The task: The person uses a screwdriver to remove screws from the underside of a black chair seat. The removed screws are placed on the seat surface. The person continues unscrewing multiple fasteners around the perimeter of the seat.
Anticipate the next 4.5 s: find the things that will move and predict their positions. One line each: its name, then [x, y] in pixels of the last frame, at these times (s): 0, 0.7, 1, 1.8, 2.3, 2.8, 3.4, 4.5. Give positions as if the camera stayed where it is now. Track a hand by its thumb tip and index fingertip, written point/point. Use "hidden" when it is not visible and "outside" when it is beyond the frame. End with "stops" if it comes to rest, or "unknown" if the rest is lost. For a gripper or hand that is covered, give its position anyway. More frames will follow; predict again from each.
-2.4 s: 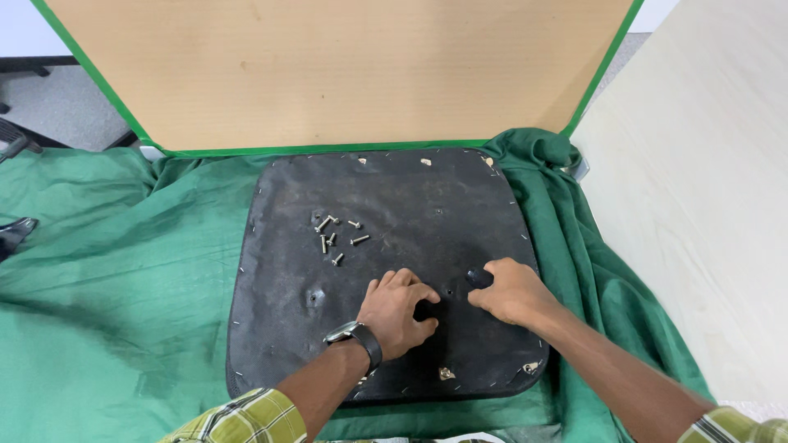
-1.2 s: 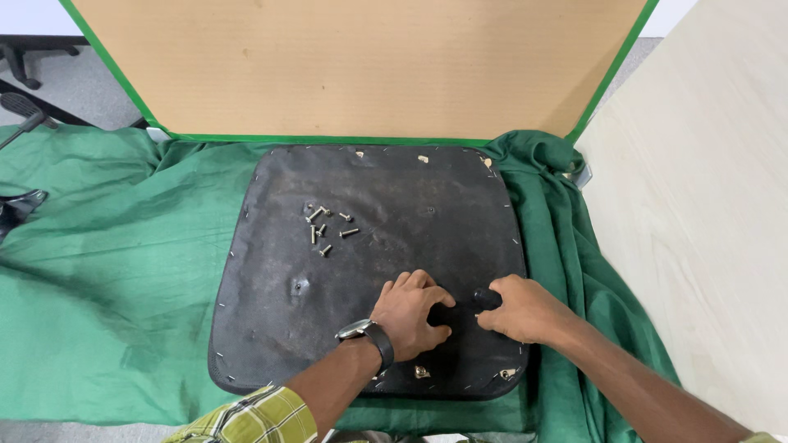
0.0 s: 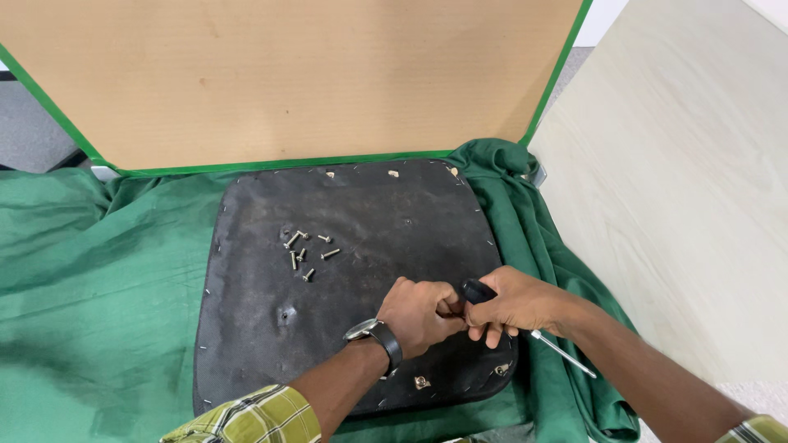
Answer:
black-handled screwdriver: [522, 325] [509, 315] [509, 303] [535, 332] [537, 337] [539, 344] [559, 348] [556, 317]
left hand: [461, 323]/[455, 314] [453, 331]/[441, 317] [465, 326]/[459, 317] [482, 366]/[475, 335] [487, 368]/[475, 337] [487, 369]/[475, 348] [497, 378]/[492, 362] [510, 377]/[504, 374]
right hand: [471, 318]/[472, 322] [463, 317]/[467, 317] [471, 313]/[473, 311] [516, 360]/[522, 359] [516, 363]/[526, 362] [515, 372]/[523, 368] [519, 366]/[522, 365] [503, 307]/[518, 309]

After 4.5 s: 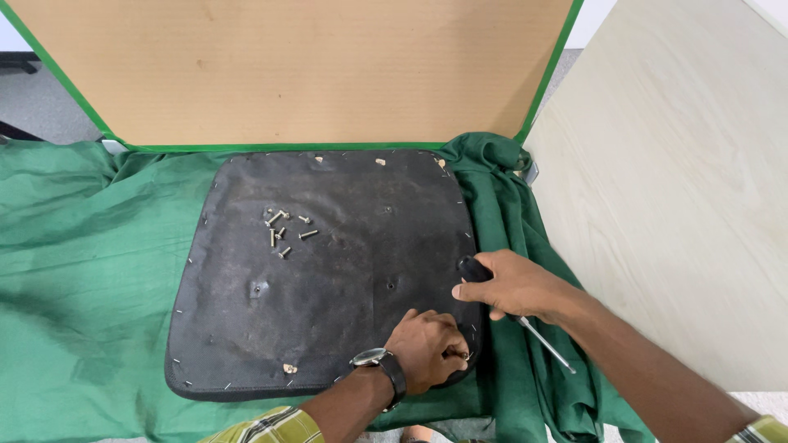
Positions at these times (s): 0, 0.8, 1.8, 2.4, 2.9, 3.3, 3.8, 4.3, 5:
black-handled screwdriver: [510, 308] [471, 281] [468, 291] [467, 294] [465, 293] [467, 293] stops
right hand: [459, 294]/[475, 298] [445, 265]/[475, 260] [442, 276]/[473, 273] [441, 281]/[472, 277] [439, 280]/[470, 277] [440, 280]/[470, 276] [441, 282]/[474, 280] [443, 283]/[474, 281] [447, 279]/[478, 274]

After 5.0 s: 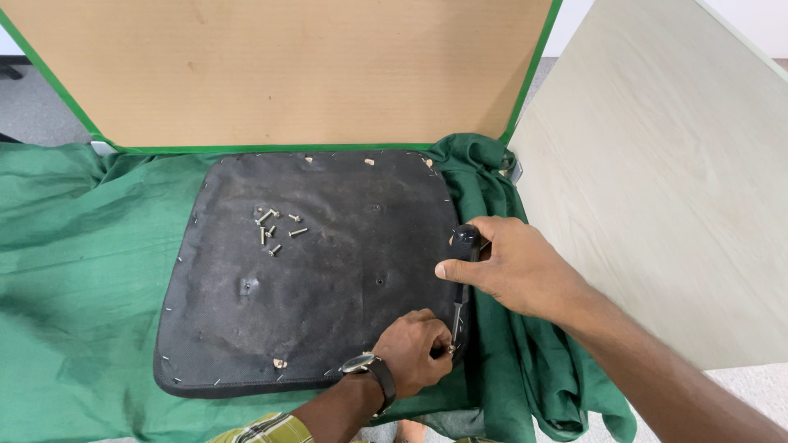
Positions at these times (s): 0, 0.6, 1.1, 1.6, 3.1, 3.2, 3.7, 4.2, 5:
black-handled screwdriver: [462, 283] [462, 285] [460, 287] [460, 288] [450, 264] [451, 264] [462, 280] [456, 289] [463, 288]
right hand: [437, 271]/[468, 266] [438, 273]/[469, 269] [434, 275]/[461, 267] [436, 275]/[465, 266] [420, 246]/[453, 251] [425, 245]/[460, 249] [436, 267]/[465, 262] [434, 279]/[453, 259] [429, 280]/[459, 241]

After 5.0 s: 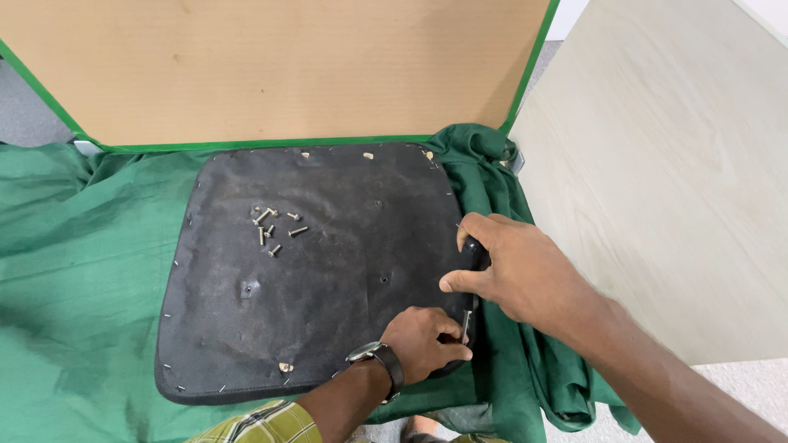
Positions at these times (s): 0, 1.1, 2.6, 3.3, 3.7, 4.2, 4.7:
black-handled screwdriver: [470, 292] [471, 298] [463, 308] [480, 309] [477, 313] [470, 315] [476, 307]
small silver screw: hidden [464, 343] hidden [459, 362] stops
left hand: [468, 357]/[461, 347] [464, 353]/[463, 348] [466, 342]/[467, 344] [450, 346]/[455, 343] [474, 348]/[456, 343] [464, 342]/[462, 337] [476, 340]/[460, 322]
right hand: [435, 284]/[465, 242] [437, 290]/[474, 285] [468, 311]/[457, 292] [464, 294]/[530, 301] [464, 281]/[525, 309] [467, 312]/[447, 301] [458, 287]/[528, 301]

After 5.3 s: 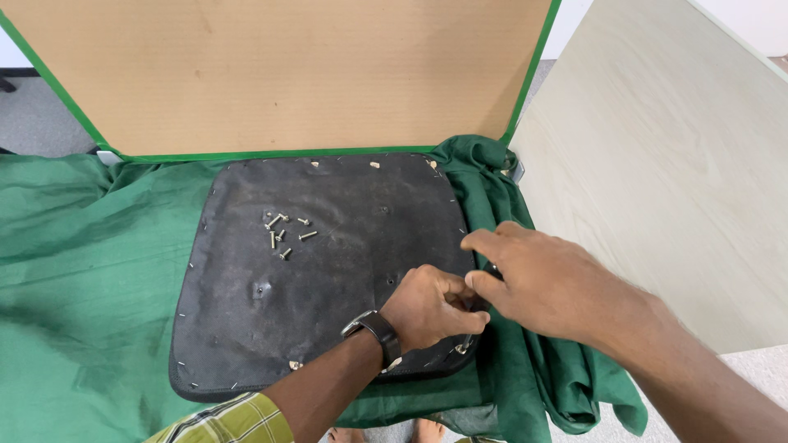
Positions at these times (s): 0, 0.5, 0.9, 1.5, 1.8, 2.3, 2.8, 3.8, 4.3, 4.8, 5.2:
left hand: [483, 319]/[477, 314] [475, 328]/[463, 316] [492, 330]/[471, 311] [482, 318]/[482, 306] [479, 328]/[484, 322] [492, 330]/[478, 305] [495, 324]/[475, 302] [497, 330]/[468, 312] [492, 328]/[471, 307] [468, 318]/[467, 320] [473, 315]/[464, 289]
right hand: [472, 275]/[471, 244] [478, 287]/[473, 270] [458, 278]/[510, 289] [491, 296]/[502, 251] [496, 295]/[476, 287] [472, 275]/[517, 277] [483, 262]/[528, 290] [470, 272]/[512, 275] [461, 261]/[522, 288] [467, 290]/[447, 262] [460, 284]/[506, 272]

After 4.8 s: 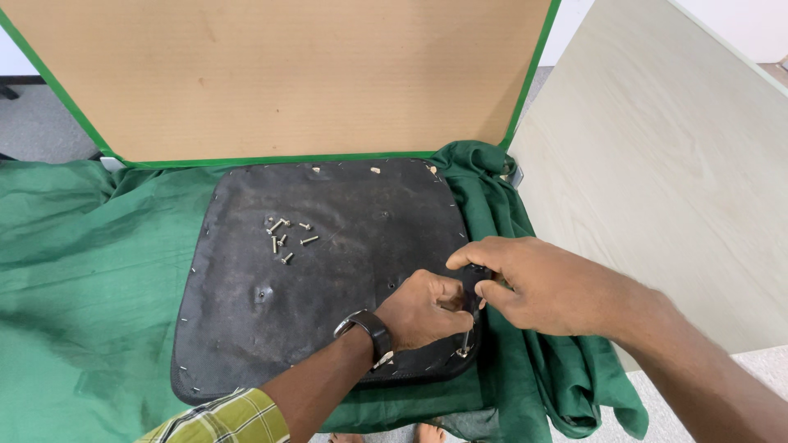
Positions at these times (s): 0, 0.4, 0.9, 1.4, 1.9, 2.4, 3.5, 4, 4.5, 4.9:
left hand: [469, 320]/[468, 322] [475, 317]/[465, 291] [487, 322]/[473, 310] [470, 320]/[476, 313] [485, 328]/[464, 315] [475, 321]/[462, 322] [483, 325]/[472, 313] [471, 328]/[476, 314] [488, 330]/[461, 317] [477, 324]/[471, 314]
right hand: [469, 291]/[448, 263] [462, 285]/[507, 273] [469, 271]/[511, 287] [476, 290]/[457, 268] [446, 280]/[498, 274] [463, 295]/[474, 272] [467, 279]/[511, 291] [486, 292]/[483, 293] [462, 285]/[527, 299] [478, 294]/[470, 294]

